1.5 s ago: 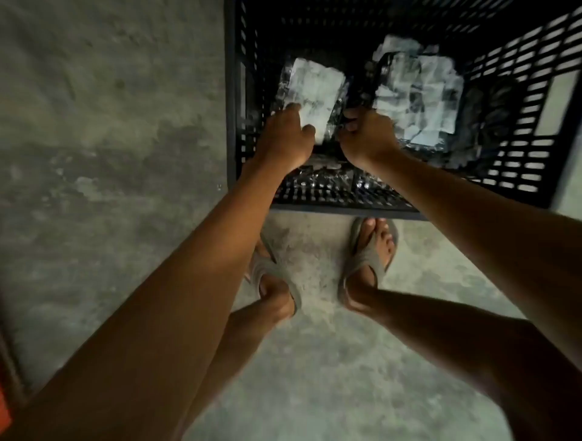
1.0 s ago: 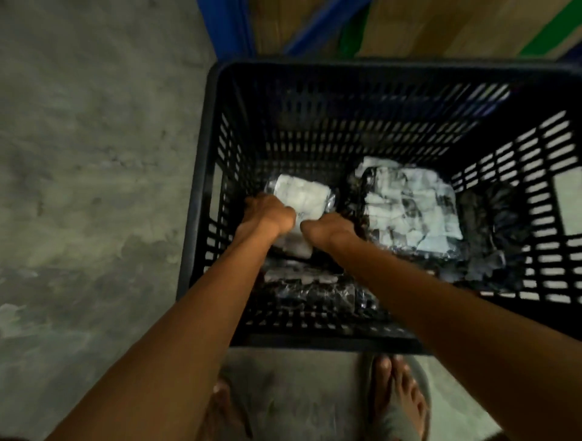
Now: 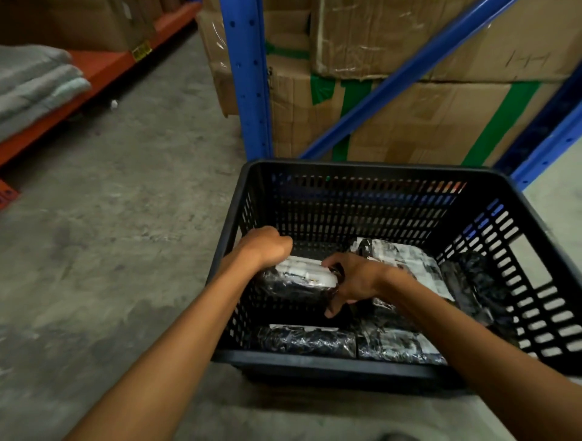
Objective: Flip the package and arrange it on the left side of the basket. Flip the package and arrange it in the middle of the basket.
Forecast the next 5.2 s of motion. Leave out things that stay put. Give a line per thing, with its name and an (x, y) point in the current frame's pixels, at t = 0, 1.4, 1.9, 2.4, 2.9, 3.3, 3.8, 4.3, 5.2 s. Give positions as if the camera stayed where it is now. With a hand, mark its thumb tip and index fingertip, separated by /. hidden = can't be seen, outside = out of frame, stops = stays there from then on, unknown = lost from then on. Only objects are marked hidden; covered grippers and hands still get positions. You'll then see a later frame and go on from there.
small black-wrapped package with white label: (298, 278) (299, 267) (294, 267) (294, 267) hidden hidden hidden hidden hidden
black-wrapped package with QR label: (306, 341) (306, 341) (310, 340) (313, 306) (322, 277) (301, 265) (299, 263) (292, 261) (292, 261)
large black-wrapped package with white label: (405, 277) (405, 277) (405, 277) (405, 277) (405, 277) (405, 277) (405, 277) (397, 278) (368, 255)
left hand: (287, 236)/(280, 249) (290, 254)/(286, 249) (298, 350)/(294, 333) (297, 285)/(295, 274) (306, 242)/(300, 244) (283, 244)/(277, 239) (336, 249)/(332, 213) (384, 326)/(389, 260) (359, 219)/(341, 220)
right hand: (323, 315)/(323, 271) (316, 274)/(326, 252) (329, 350)/(314, 334) (340, 270)/(330, 249) (334, 252)/(335, 256) (310, 249)/(315, 247) (360, 249)/(363, 231) (436, 314)/(407, 267) (390, 206)/(382, 229)

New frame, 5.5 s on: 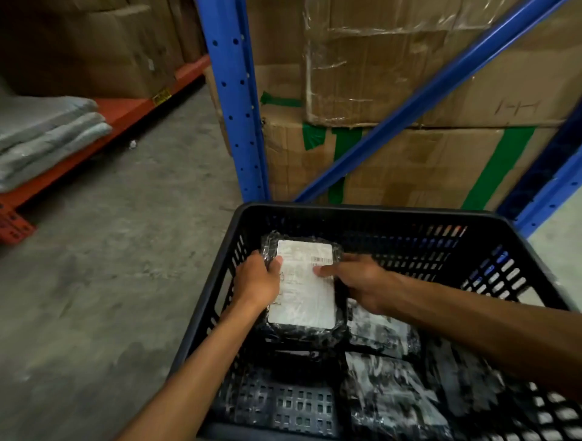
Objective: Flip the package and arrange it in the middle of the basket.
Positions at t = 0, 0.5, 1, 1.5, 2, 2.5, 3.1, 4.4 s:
large black-wrapped package with white label: (303, 286) (297, 294) (290, 288) stops
black-wrapped package with barcode label: (382, 329) (382, 329) (382, 329) (385, 316) (387, 308) (403, 292) (430, 278) (442, 340)
left hand: (277, 255)/(272, 263) (307, 269)/(303, 239) (339, 379)/(374, 345) (362, 356)/(347, 305) (363, 340)/(338, 301) (385, 341)/(362, 296) (416, 246)/(355, 255) (371, 353)/(389, 326)
right hand: (314, 277)/(316, 270) (340, 275)/(347, 261) (438, 386)/(398, 339) (403, 355)/(411, 303) (394, 320)/(390, 321) (412, 280)/(412, 286) (443, 285)/(426, 267) (438, 371)/(399, 330)

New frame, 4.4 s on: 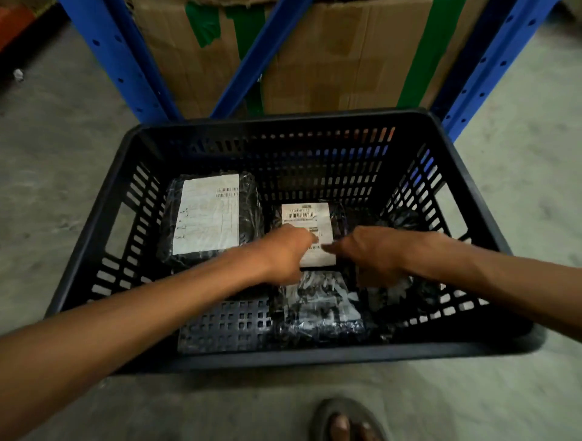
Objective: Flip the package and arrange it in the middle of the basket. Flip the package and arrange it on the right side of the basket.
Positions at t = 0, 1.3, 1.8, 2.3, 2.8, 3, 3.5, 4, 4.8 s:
black-wrapped package with worn label: (318, 307) (316, 223) (311, 211) (306, 222) (304, 222) (304, 222) (304, 222) hidden hidden
black-wrapped package with wide white label: (400, 268) (400, 268) (400, 268) (400, 268) (400, 268) (389, 267) (384, 263) (320, 213) (305, 211)
left hand: (295, 269)/(316, 241) (259, 162)/(271, 189) (286, 189)/(282, 195) (290, 214)/(268, 189) (370, 308)/(358, 299) (386, 327)/(379, 304) (386, 312)/(371, 307) (283, 188)/(292, 191) (285, 189)/(270, 173)
right hand: (355, 275)/(324, 244) (360, 158)/(350, 184) (320, 191)/(325, 199) (319, 219)/(329, 220) (441, 299)/(404, 277) (412, 279)/(376, 272) (406, 287)/(377, 278) (355, 151)/(339, 177) (309, 199)/(321, 186)

